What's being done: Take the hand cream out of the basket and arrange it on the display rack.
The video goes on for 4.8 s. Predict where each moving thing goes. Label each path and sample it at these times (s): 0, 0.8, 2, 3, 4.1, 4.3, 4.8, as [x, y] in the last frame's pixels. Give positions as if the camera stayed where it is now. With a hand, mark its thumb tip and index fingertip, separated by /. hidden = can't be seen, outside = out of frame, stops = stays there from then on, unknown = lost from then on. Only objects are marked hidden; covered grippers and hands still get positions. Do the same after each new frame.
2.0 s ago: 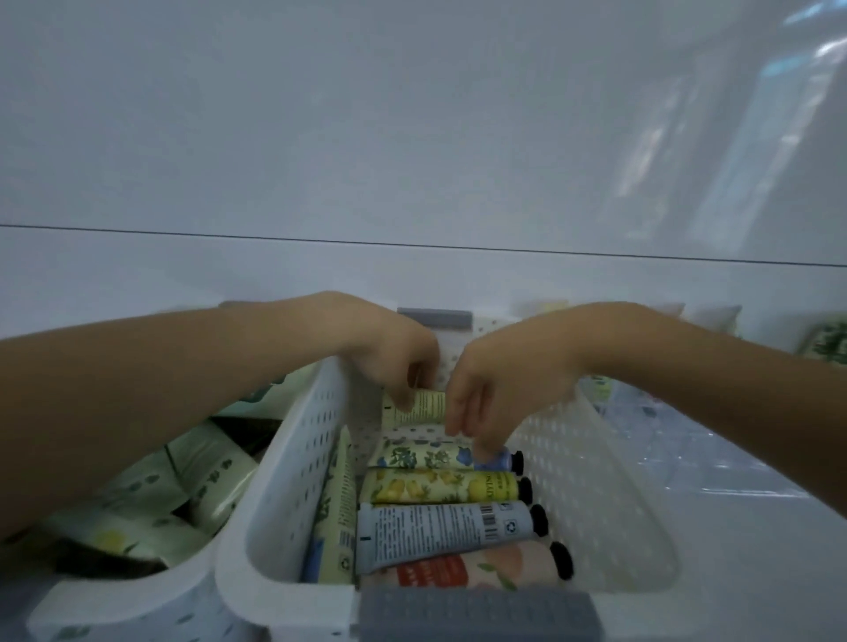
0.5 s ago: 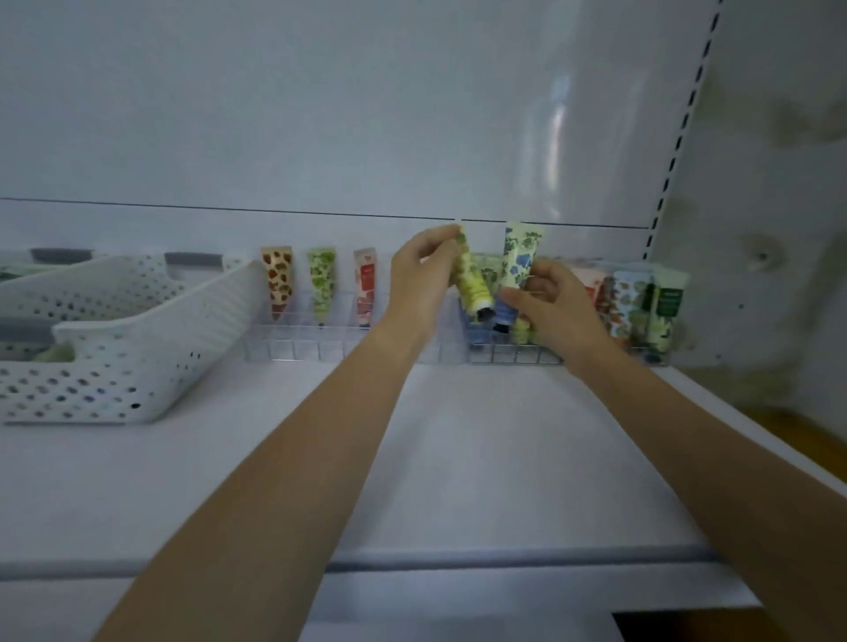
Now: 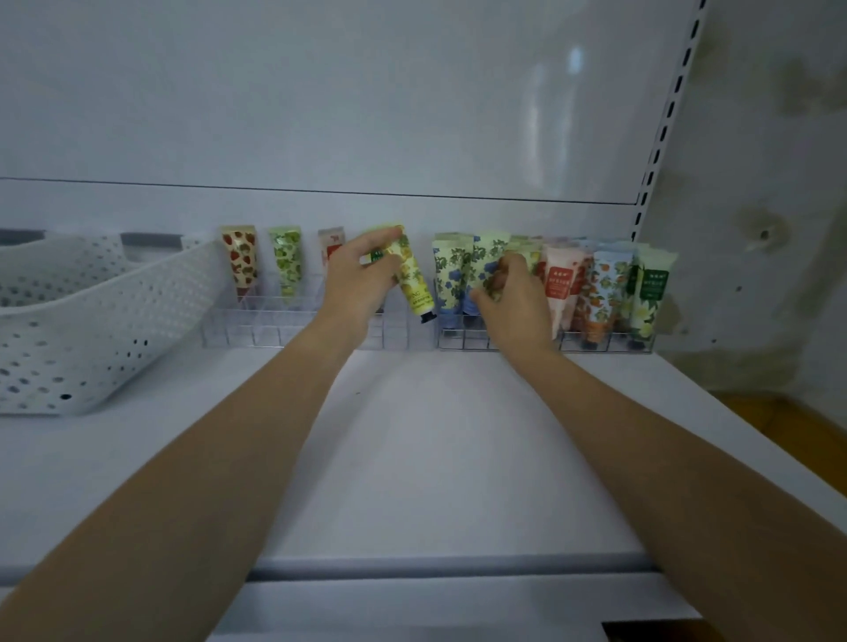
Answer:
yellow floral hand cream tube: [410, 275] [445, 301] [510, 285] stops
yellow floral hand cream tube: hidden hidden hidden hidden [131, 313] [120, 258] [190, 145]
blue floral hand cream tube: hidden hidden hidden hidden [21, 341] [12, 270] [136, 141]
left hand: [395, 258]/[403, 226] [437, 284]/[445, 258] [455, 332]/[467, 325] [91, 199]/[108, 196] [47, 299]/[35, 282] [52, 237]/[37, 220] [152, 70]/[138, 74]
right hand: [474, 284]/[495, 267] [446, 298]/[452, 271] [501, 297]/[534, 221] [141, 205]/[139, 201] [132, 319]/[149, 301] [126, 275]/[144, 254] [177, 148]/[204, 162]

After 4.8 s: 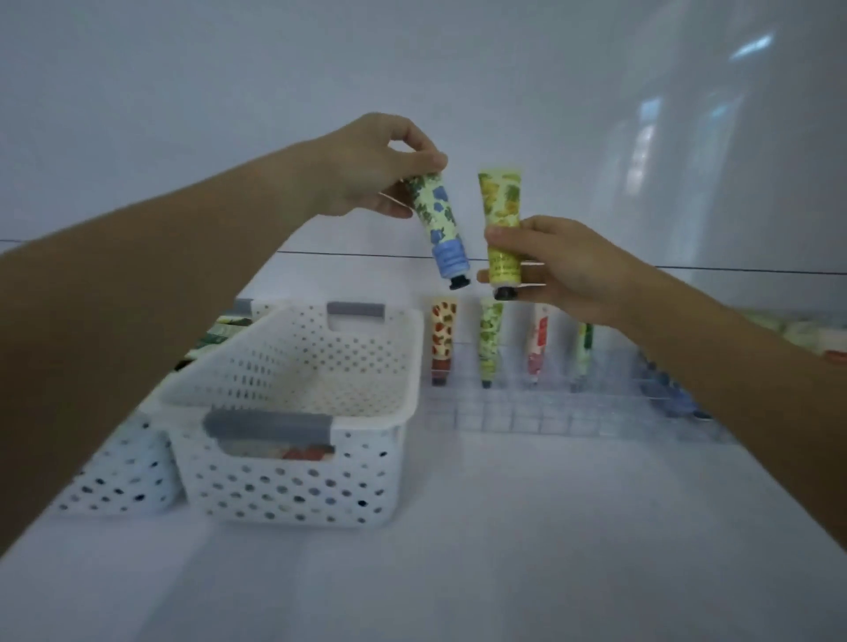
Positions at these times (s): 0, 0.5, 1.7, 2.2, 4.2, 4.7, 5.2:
yellow floral hand cream tube: [502, 232] [839, 355] outside outside hidden hidden hidden
blue floral hand cream tube: [438, 226] [723, 337] [724, 387] [727, 385] hidden hidden hidden
light blue and orange hand cream tube: [310, 418] [310, 418] [310, 418] [310, 418] [310, 418] [329, 415] [324, 371]
pink hand cream tube with red label: [307, 453] [307, 453] [307, 453] [307, 453] [307, 453] [307, 453] [320, 392]
left hand: [446, 155]/[432, 160] [709, 267]/[693, 281] [735, 351]/[739, 350] [725, 380]/[737, 380] [321, 395]/[336, 376] [336, 415]/[359, 402] [337, 385]/[360, 380]
right hand: [478, 233]/[487, 244] [765, 347]/[746, 351] [813, 374]/[842, 367] [801, 376]/[826, 365] [361, 395]/[355, 391] unknown

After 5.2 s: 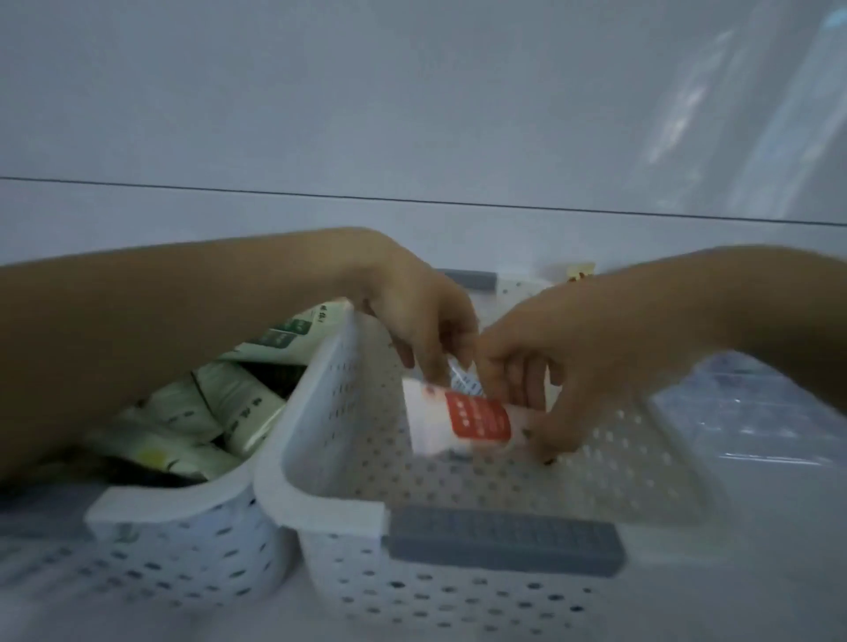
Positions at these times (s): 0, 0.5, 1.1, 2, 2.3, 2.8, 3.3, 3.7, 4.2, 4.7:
light blue and orange hand cream tube: [464, 381] [782, 91] outside outside outside outside outside outside outside outside
pink hand cream tube with red label: [476, 421] outside outside outside outside outside stops
left hand: [445, 382]/[465, 371] outside/[760, 8] outside outside outside outside outside outside outside outside
right hand: [528, 465]/[494, 427] outside/[814, 201] outside outside outside outside outside outside outside outside

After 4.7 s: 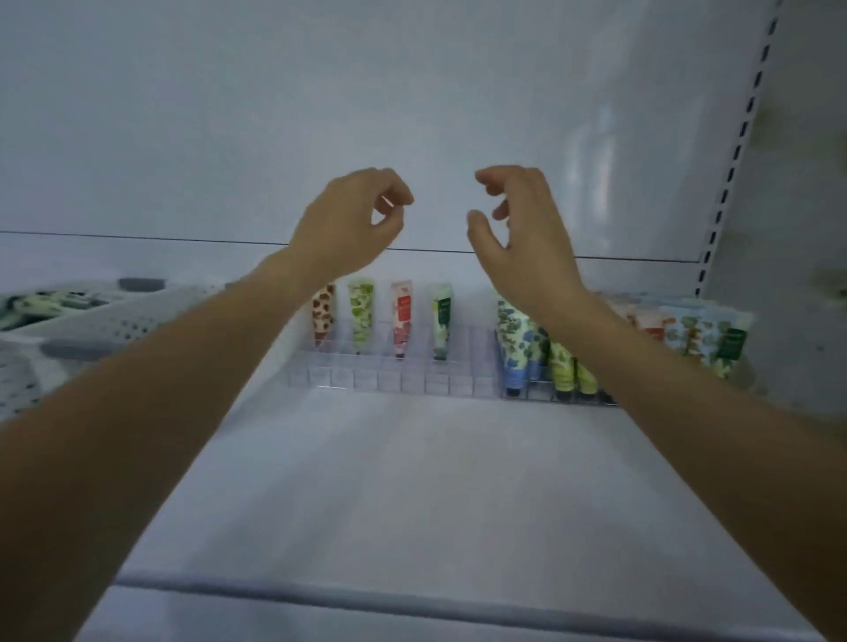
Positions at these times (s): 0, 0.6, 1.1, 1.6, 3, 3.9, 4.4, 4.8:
blue floral hand cream tube: hidden hidden hidden [212, 370] [547, 273] [537, 349] stops
left hand: [398, 203]/[409, 199] [178, 291]/[195, 290] [220, 346]/[240, 342] [214, 329]/[230, 332] [548, 249]/[540, 224] [538, 319]/[534, 305] [488, 277]/[488, 257] [289, 226]/[293, 208]
right hand: [474, 209]/[476, 172] [176, 314]/[181, 314] unknown

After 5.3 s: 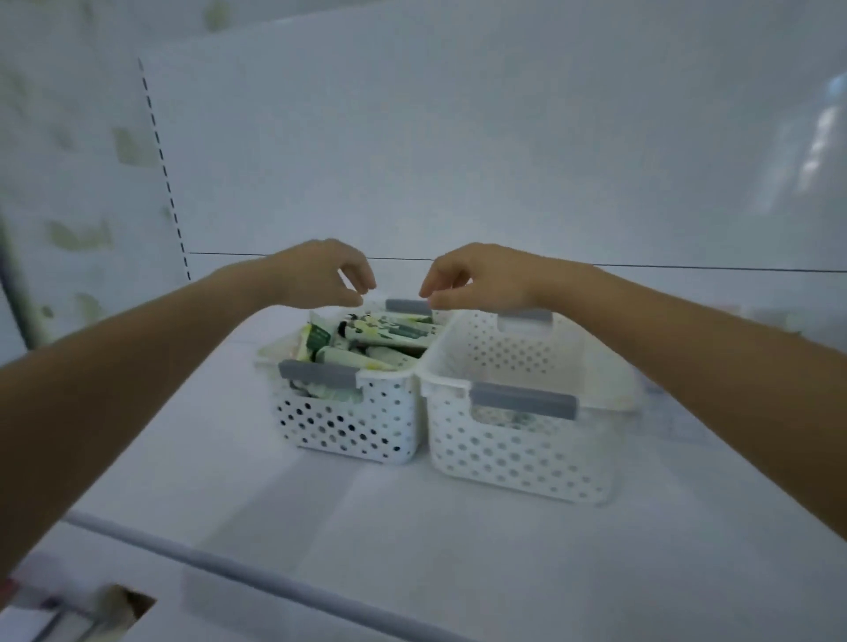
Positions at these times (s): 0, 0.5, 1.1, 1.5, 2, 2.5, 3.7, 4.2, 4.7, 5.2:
green hand cream tube with white flower: [386, 332] [383, 325] [462, 255] [551, 240] outside [841, 330] outside outside stops
green hand cream tube with white flower: [394, 322] [392, 315] [390, 307] [447, 217] [728, 204] [781, 320] [836, 363] stops
left hand: [363, 301]/[372, 292] [354, 335]/[371, 307] [369, 310]/[372, 292] [457, 249]/[449, 240] [737, 215]/[739, 225] [784, 327]/[784, 342] [796, 411]/[754, 380] [795, 410]/[755, 379] [675, 226]/[673, 223] [340, 306]/[345, 296]
right hand: [423, 300]/[418, 299] [394, 340]/[395, 320] [465, 226]/[464, 235] [557, 208]/[567, 204] outside [844, 295]/[827, 281] outside outside/[829, 295] [768, 245]/[736, 237] [425, 291]/[414, 294]

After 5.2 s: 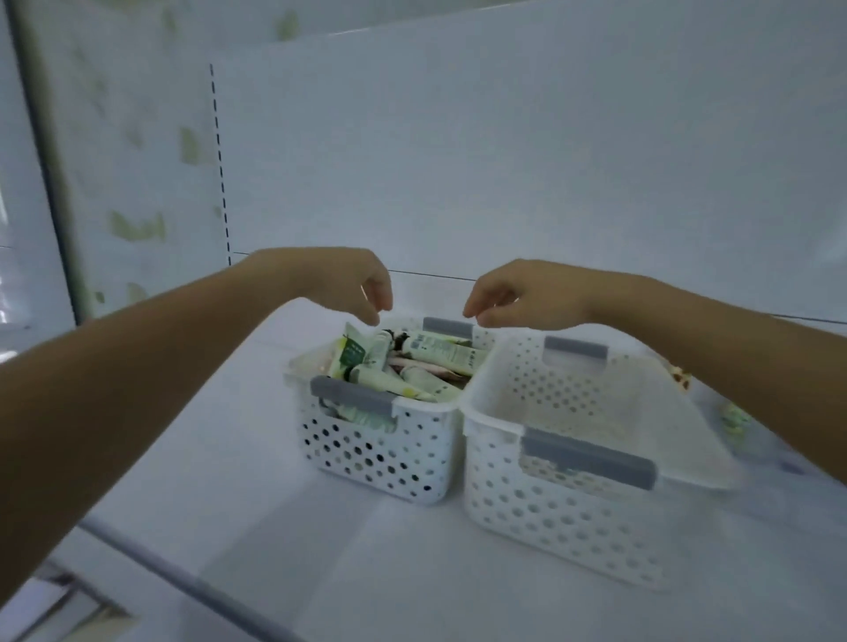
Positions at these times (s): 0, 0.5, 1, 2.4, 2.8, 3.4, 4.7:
green hand cream tube with white flower: [443, 351] [435, 350] [455, 301] outside outside outside hidden
green hand cream tube with white flower: [347, 357] [348, 360] [356, 332] outside outside outside hidden
left hand: [380, 321]/[386, 312] [365, 340]/[361, 329] [361, 299]/[375, 290] [830, 376]/[815, 369] outside outside [365, 329]/[372, 320]
right hand: [474, 315]/[461, 317] [455, 379]/[446, 353] [459, 281]/[458, 281] outside outside outside [460, 328]/[451, 324]

